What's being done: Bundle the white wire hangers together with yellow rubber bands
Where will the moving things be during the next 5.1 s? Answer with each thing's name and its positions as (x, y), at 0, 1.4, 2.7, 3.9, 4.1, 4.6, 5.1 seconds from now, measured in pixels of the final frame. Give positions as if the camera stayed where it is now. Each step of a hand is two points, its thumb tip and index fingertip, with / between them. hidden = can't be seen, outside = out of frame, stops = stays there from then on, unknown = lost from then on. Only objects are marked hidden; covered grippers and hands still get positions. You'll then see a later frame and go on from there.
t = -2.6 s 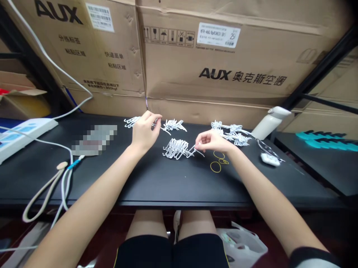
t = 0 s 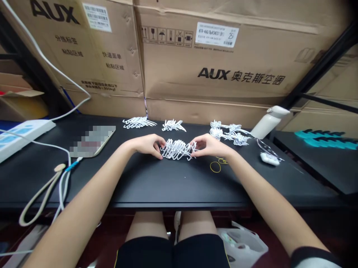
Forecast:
left hand: (163, 160)/(166, 149) (169, 160)/(167, 152) (171, 161)/(174, 156) (177, 161)/(182, 147) (176, 163)/(180, 147) (174, 162)/(178, 154) (179, 161)/(181, 152)
right hand: (192, 157)/(189, 151) (186, 158)/(181, 146) (182, 157)/(182, 149) (181, 156)/(182, 148) (180, 156)/(183, 147) (185, 162)/(183, 150) (182, 161)/(182, 149)

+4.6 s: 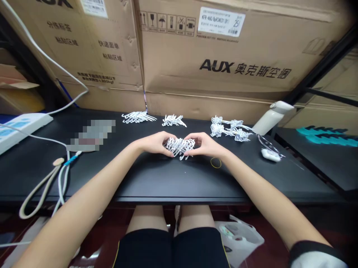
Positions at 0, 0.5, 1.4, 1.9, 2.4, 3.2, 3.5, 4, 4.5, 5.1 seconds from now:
bunch of white wire hangers: (180, 147) (180, 147) (178, 147) (178, 145) (175, 142) (182, 144) (183, 145) stops
left hand: (175, 158)/(178, 149) (179, 157)/(181, 148) (180, 158)/(181, 152) (183, 152)/(180, 150) (182, 133)/(183, 133) (189, 149)/(190, 135) (190, 151)/(187, 138) (184, 142)/(180, 138) (181, 137)/(178, 135) (185, 140)/(182, 136)
right hand: (186, 157)/(183, 145) (183, 157)/(183, 144) (185, 152)/(188, 141) (185, 145)/(189, 137) (181, 146)/(183, 133) (184, 144)/(187, 134) (186, 146)/(185, 136) (190, 146)/(189, 141) (194, 145)/(193, 140) (189, 145)/(188, 139)

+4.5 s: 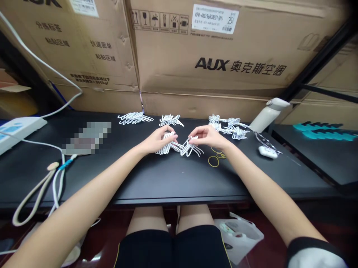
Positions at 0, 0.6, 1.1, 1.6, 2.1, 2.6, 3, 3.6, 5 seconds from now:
bunch of white wire hangers: (177, 146) (178, 147) (179, 147) (178, 147) (173, 147) (172, 146) (173, 146) (170, 142) (174, 144)
left hand: (178, 137)/(175, 135) (182, 139)/(179, 136) (184, 143)/(182, 138) (185, 145)/(186, 136) (182, 137)/(183, 136) (183, 135)/(184, 135) (182, 133)/(183, 135) (179, 129)/(179, 130) (184, 136)/(184, 134)
right hand: (191, 144)/(190, 139) (186, 144)/(185, 139) (185, 147)/(183, 139) (186, 141)/(185, 137) (180, 147)/(184, 142) (177, 143)/(182, 147) (178, 139)/(182, 139) (184, 136)/(181, 132) (178, 146)/(183, 136)

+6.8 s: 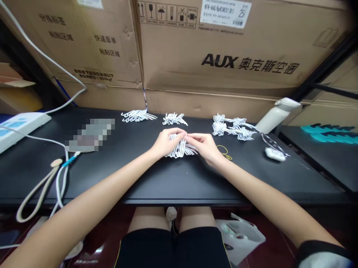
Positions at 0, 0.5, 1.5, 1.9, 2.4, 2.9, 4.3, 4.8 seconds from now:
bunch of white wire hangers: (180, 147) (181, 146) (172, 142) (173, 141) (174, 140) (173, 139) (169, 138) (165, 136)
left hand: (186, 134)/(188, 136) (187, 133)/(188, 136) (182, 139)/(183, 130) (184, 136)/(184, 126) (183, 129)/(184, 124) (176, 119)/(184, 125) (180, 130)/(175, 127) (175, 126)/(171, 124)
right hand: (184, 137)/(181, 137) (185, 139)/(181, 137) (183, 142)/(182, 136) (184, 144)/(180, 138) (185, 142)/(182, 140) (184, 144)/(179, 143) (200, 128)/(198, 122) (217, 157)/(218, 158)

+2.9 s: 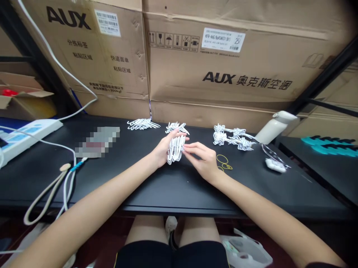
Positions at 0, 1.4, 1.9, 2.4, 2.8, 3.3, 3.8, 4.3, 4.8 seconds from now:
bunch of white wire hangers: (176, 148) (172, 147) (169, 145) stops
yellow rubber band: (227, 167) hidden hidden (227, 166) (236, 161) (193, 144) (196, 147) (197, 151) (198, 155)
left hand: (179, 129)/(186, 135) (183, 139)/(178, 137) (179, 135)/(174, 134) (178, 135)/(173, 133) (178, 135)/(173, 134) (176, 134)/(172, 132) (179, 137)/(176, 135) stops
right hand: (186, 153)/(181, 151) (201, 138)/(200, 133) (218, 167)/(219, 168) (228, 167)/(231, 169) (226, 158)/(223, 154) (194, 137)/(197, 137) (196, 140)/(198, 136) (199, 153)/(199, 149) (200, 151)/(201, 151)

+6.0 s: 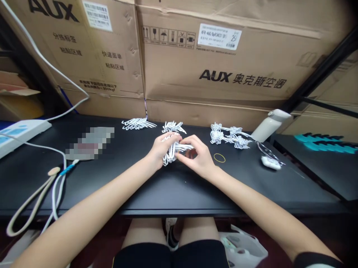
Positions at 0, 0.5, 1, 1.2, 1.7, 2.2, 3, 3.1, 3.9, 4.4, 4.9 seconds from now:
yellow rubber band: (180, 151) (171, 149) (176, 145) (176, 146) (172, 148) (175, 145) (176, 146) (175, 148) (175, 148) (173, 149) hidden
left hand: (182, 138)/(179, 138) (170, 132)/(168, 133) (171, 132)/(170, 133) (170, 132)/(168, 133) (169, 132)/(167, 133) (172, 133)/(170, 134) (171, 133)/(170, 135) (171, 134)/(169, 136) (173, 133)/(171, 134) (171, 131)/(168, 133) (183, 137)/(180, 139)
right hand: (177, 157)/(181, 147) (173, 161)/(173, 159) (180, 153)/(182, 153) (180, 152)/(184, 151) (179, 158)/(171, 159) (183, 152)/(176, 151) (183, 152)/(178, 154) (181, 155)/(176, 157) (182, 159)/(175, 157) (179, 158)/(175, 157) (188, 145)/(190, 144)

